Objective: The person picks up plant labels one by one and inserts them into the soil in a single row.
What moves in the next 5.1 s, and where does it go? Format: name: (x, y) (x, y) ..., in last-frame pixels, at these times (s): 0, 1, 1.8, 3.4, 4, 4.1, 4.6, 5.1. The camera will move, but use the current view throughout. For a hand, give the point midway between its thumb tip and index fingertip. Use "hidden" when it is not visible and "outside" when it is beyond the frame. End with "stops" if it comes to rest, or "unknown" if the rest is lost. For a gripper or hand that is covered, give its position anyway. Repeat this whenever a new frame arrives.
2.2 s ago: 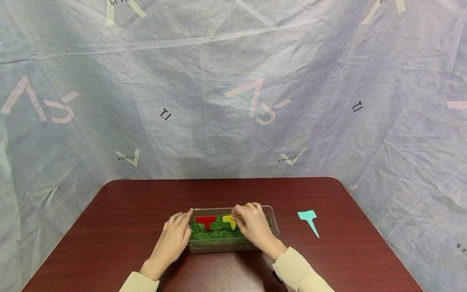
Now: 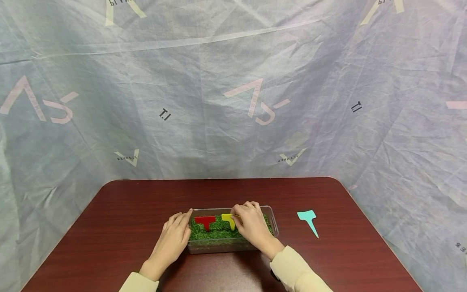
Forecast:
right hand: (231, 218) (231, 218) (231, 216) (281, 201) (299, 209) (301, 210) (307, 213) (307, 215)

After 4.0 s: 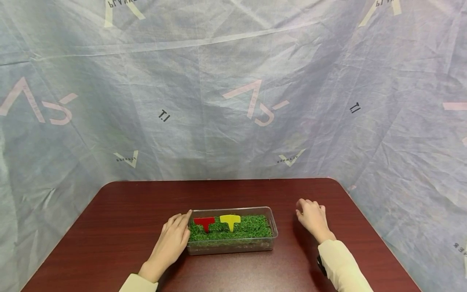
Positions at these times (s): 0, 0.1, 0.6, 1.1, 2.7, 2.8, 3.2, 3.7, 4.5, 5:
turquoise plant label: (307, 218) (307, 218) (307, 218) (307, 219) (306, 219) (306, 219) (306, 216) (302, 207) (289, 196) (278, 196)
right hand: (298, 209) (300, 210) (306, 214) (307, 215) (308, 213) (308, 212) (307, 208) (305, 201) (293, 193) (281, 192)

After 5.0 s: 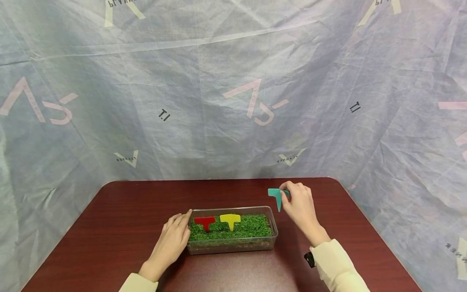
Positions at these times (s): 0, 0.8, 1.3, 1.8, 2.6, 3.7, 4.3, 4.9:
turquoise plant label: (278, 195) (264, 203) (258, 210) (257, 213) (257, 215) (256, 219) stops
right hand: (281, 191) (268, 199) (261, 206) (260, 210) (260, 211) stops

